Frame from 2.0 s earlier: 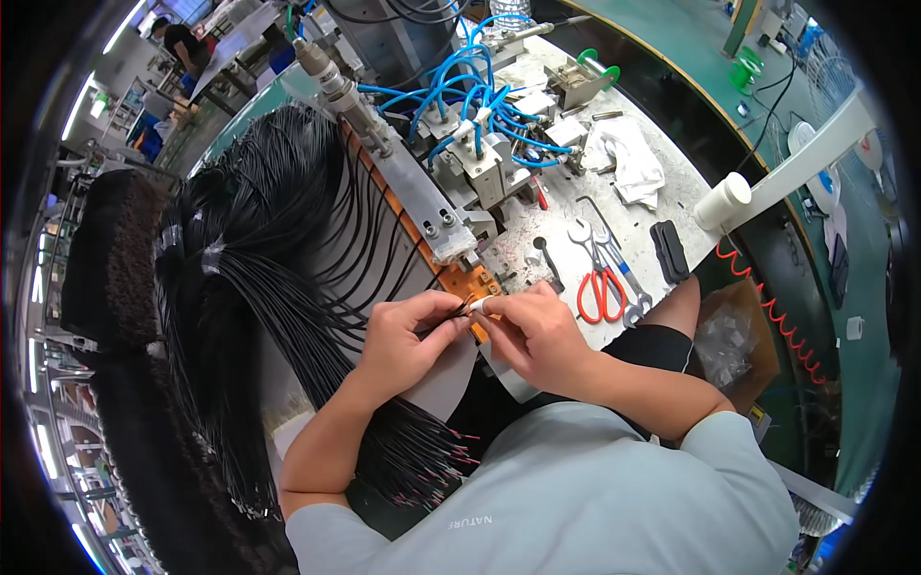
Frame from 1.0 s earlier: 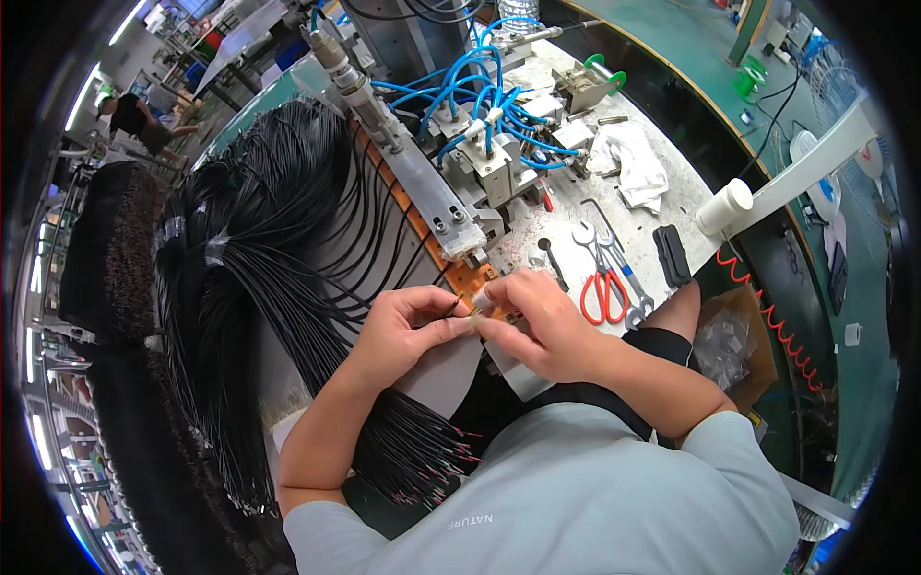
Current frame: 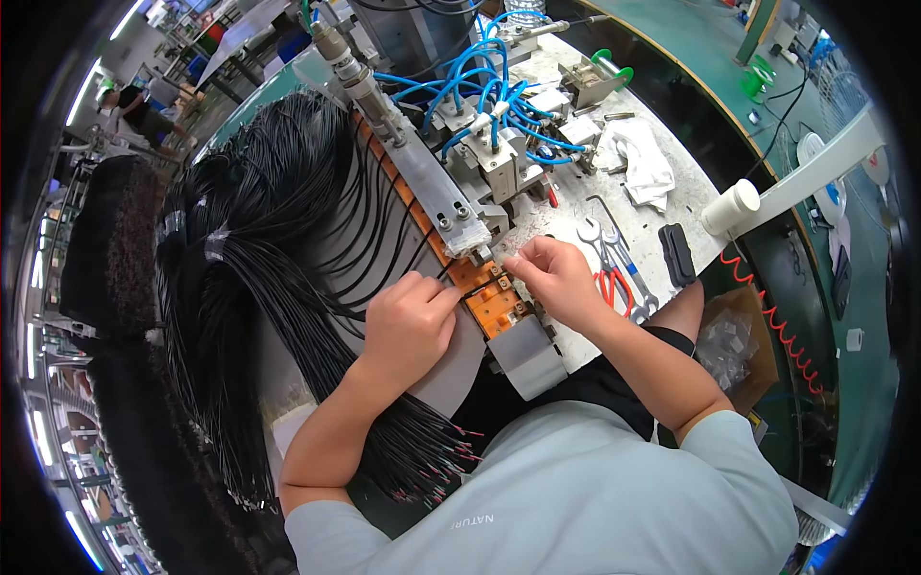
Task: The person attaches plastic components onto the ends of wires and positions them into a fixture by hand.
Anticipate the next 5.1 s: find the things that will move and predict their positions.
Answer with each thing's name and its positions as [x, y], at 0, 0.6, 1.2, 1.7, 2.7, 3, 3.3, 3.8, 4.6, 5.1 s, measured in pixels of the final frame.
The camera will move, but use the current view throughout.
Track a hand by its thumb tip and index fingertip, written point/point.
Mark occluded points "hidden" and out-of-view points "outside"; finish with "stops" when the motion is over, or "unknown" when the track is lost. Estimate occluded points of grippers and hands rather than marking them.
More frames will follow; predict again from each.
small white plastic piece: [502, 259] [499, 321] [488, 294] [496, 306] [513, 259] [512, 259] [519, 259] [498, 292] [492, 307] [519, 259]
left hand: [448, 310]/[456, 297] [465, 311]/[467, 299] [469, 315]/[473, 300] [468, 324]/[473, 312] [468, 326]/[487, 296] [451, 310]/[466, 291] [455, 315]/[469, 297] [472, 322]/[476, 302] [469, 325]/[475, 315] [457, 306]/[459, 297]
right hand: [507, 260]/[518, 269] [505, 325]/[508, 317] [495, 313]/[494, 300] [493, 323]/[495, 311] [506, 265]/[516, 273] [508, 264]/[517, 270] [508, 261]/[513, 271] [502, 311]/[504, 298] [496, 331]/[498, 315] [511, 266]/[517, 269]

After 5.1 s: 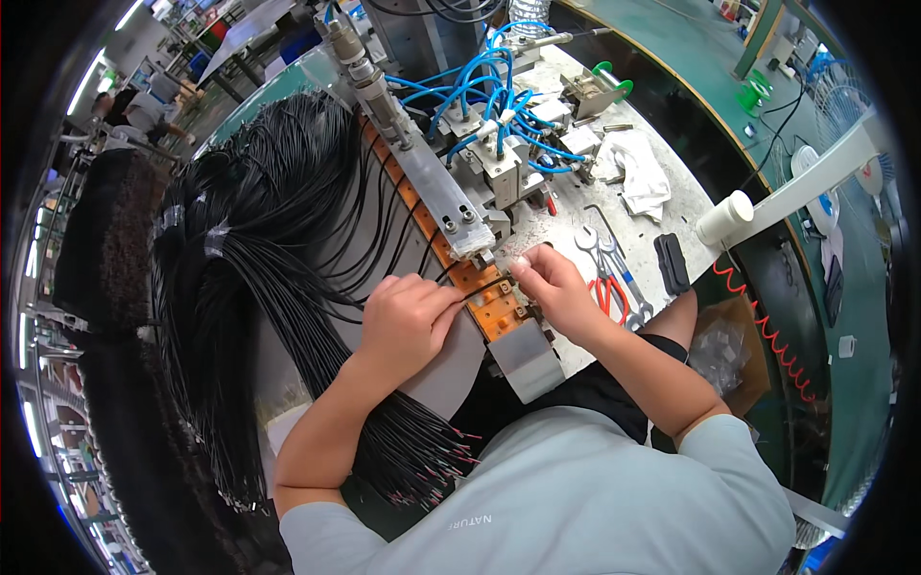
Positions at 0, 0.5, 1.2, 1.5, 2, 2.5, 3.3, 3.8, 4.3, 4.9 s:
small white plastic piece: [518, 263] [517, 265] [555, 268] [560, 269] [546, 281] [537, 293] [487, 287] [486, 292] [488, 288] [515, 262]
bunch of black wires: hidden hidden hidden [421, 407] [436, 377] [435, 289] [445, 299] [443, 300] [427, 303] [450, 325]
left hand: [457, 309]/[459, 300] [452, 314]/[455, 307] [354, 379]/[338, 356] [328, 401]/[307, 375] [420, 383]/[444, 361] [470, 309]/[468, 302] [463, 307]/[464, 293] [470, 311]/[469, 302] [458, 304]/[455, 284] [465, 329]/[474, 308]
right hand: [510, 270]/[516, 273] [508, 267]/[512, 278] [555, 271]/[556, 281] [561, 273]/[561, 281] [545, 285]/[545, 293] [537, 309]/[544, 308] [492, 309]/[492, 298] [485, 312]/[485, 304] [488, 293]/[500, 287] [501, 267]/[510, 277]

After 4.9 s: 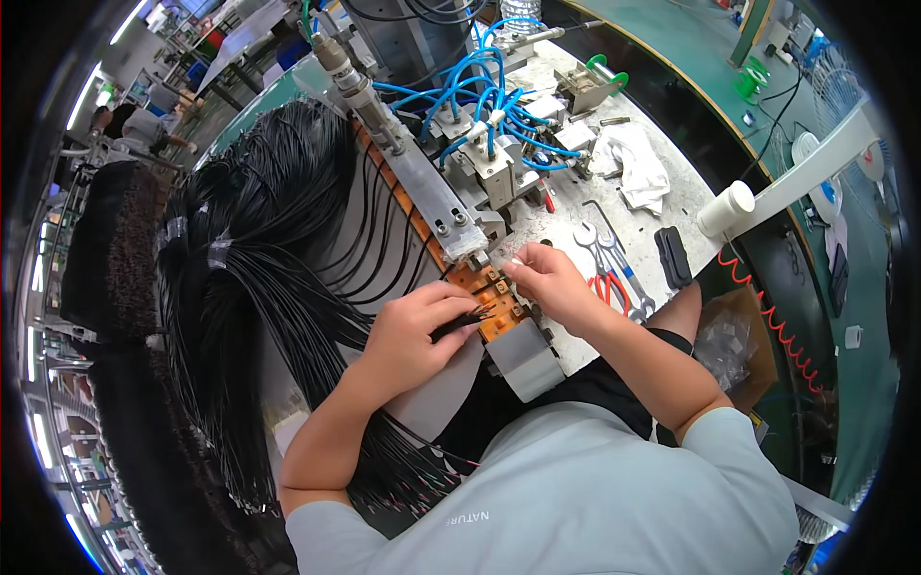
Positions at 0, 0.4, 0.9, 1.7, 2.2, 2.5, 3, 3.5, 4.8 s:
small white plastic piece: [514, 262] [531, 252] [484, 301] [487, 301] [507, 266] [509, 263] [531, 253] [485, 293] [516, 257]
bunch of black wires: [449, 326] [438, 314] [441, 313] [439, 311] [433, 310] [448, 322] [444, 320] [439, 309] [436, 308]
left hand: [464, 330]/[473, 309] [462, 320]/[466, 304] [466, 321]/[468, 301] [467, 320]/[467, 313] [461, 312]/[461, 294] [460, 321]/[465, 299] [457, 314]/[462, 298] [468, 312]/[468, 304] [459, 330]/[461, 314]
right hand: [500, 266]/[510, 276] [529, 259]/[532, 269] [492, 322]/[491, 310] [491, 321]/[493, 311] [505, 266]/[519, 263] [505, 266]/[517, 279] [522, 256]/[525, 267] [490, 318]/[490, 304] [508, 269]/[519, 271]

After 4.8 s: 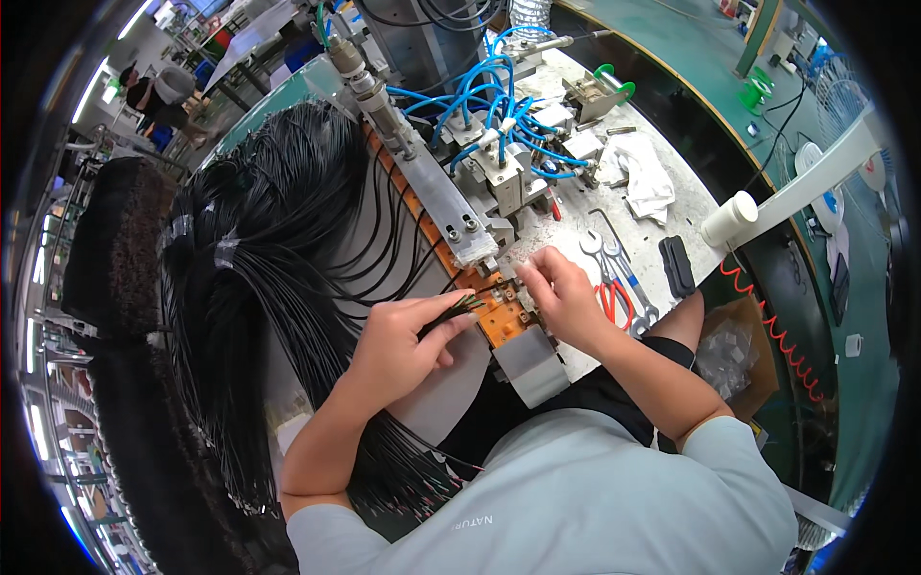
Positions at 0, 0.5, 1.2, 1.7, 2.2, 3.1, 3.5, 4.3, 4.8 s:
small white plastic piece: [522, 264] [519, 269] [491, 299] [490, 303] [493, 315] [522, 269] [489, 300] [490, 311] [523, 270]
bunch of black wires: [443, 315] [453, 319] [444, 312] [444, 316] [443, 318] [453, 329] [441, 307] [443, 312] [453, 331]
left hand: [465, 336]/[467, 321] [455, 323]/[462, 305] [468, 318]/[473, 301] [468, 324]/[471, 310] [471, 328]/[474, 318] [466, 322]/[472, 309] [468, 316]/[471, 302] [470, 324]/[473, 312] [462, 342]/[473, 327]
right hand: [514, 276]/[525, 279] [512, 273]/[521, 281] [496, 320]/[496, 306] [492, 320]/[493, 313] [495, 329]/[502, 321] [511, 271]/[518, 281] [493, 325]/[497, 309] [492, 334]/[494, 317] [509, 280]/[522, 280]

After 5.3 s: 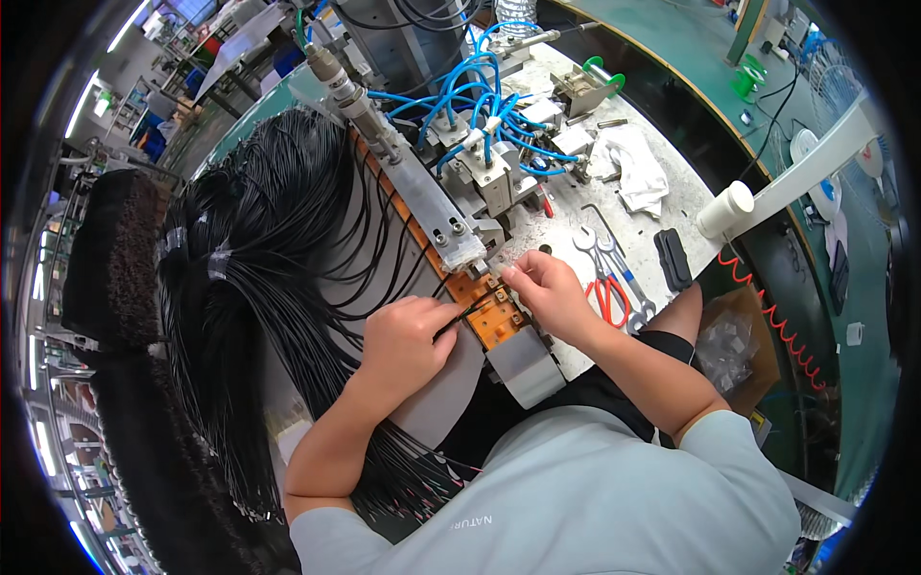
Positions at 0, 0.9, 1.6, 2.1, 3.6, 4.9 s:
small white plastic piece: [511, 269] [488, 301] [483, 303] [486, 311] [523, 264] [486, 301]
right hand: [502, 273]/[513, 283] [488, 321]/[487, 312] [483, 323]/[483, 312] [483, 330]/[486, 314] [516, 270]/[520, 281] [482, 313]/[485, 305]

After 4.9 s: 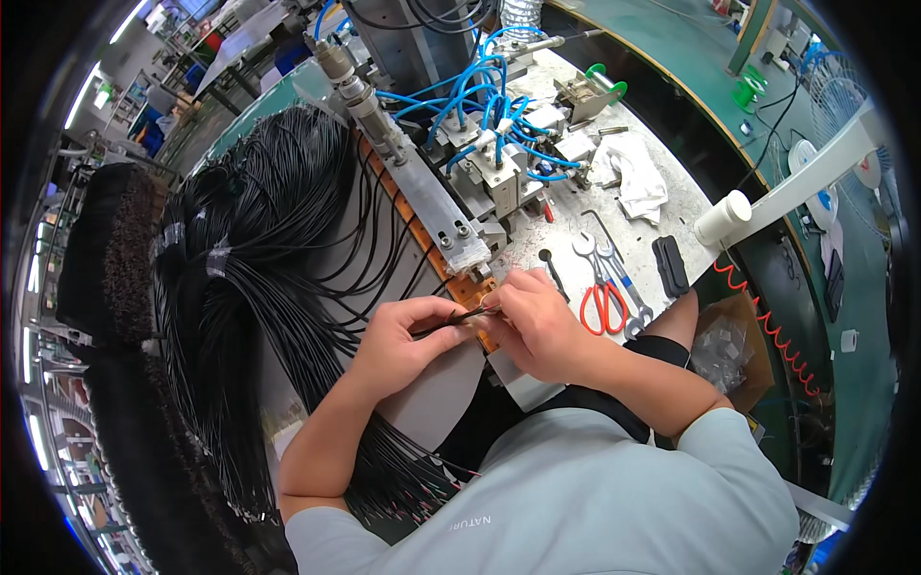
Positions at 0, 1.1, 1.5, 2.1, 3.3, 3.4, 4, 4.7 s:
small white plastic piece: [489, 303] [518, 276] [529, 330] [486, 303] [507, 282] [520, 268] [515, 270] [493, 304]
bunch of black wires: [440, 325] [451, 341] [449, 316] [444, 319] [434, 322] [445, 328] [449, 337] [450, 320]
right hand: [485, 315]/[488, 307] [507, 276]/[512, 285] [526, 345]/[531, 334] [493, 323]/[490, 313] [503, 290]/[512, 283] [511, 281]/[520, 282] [512, 271]/[520, 284] [498, 327]/[498, 314]

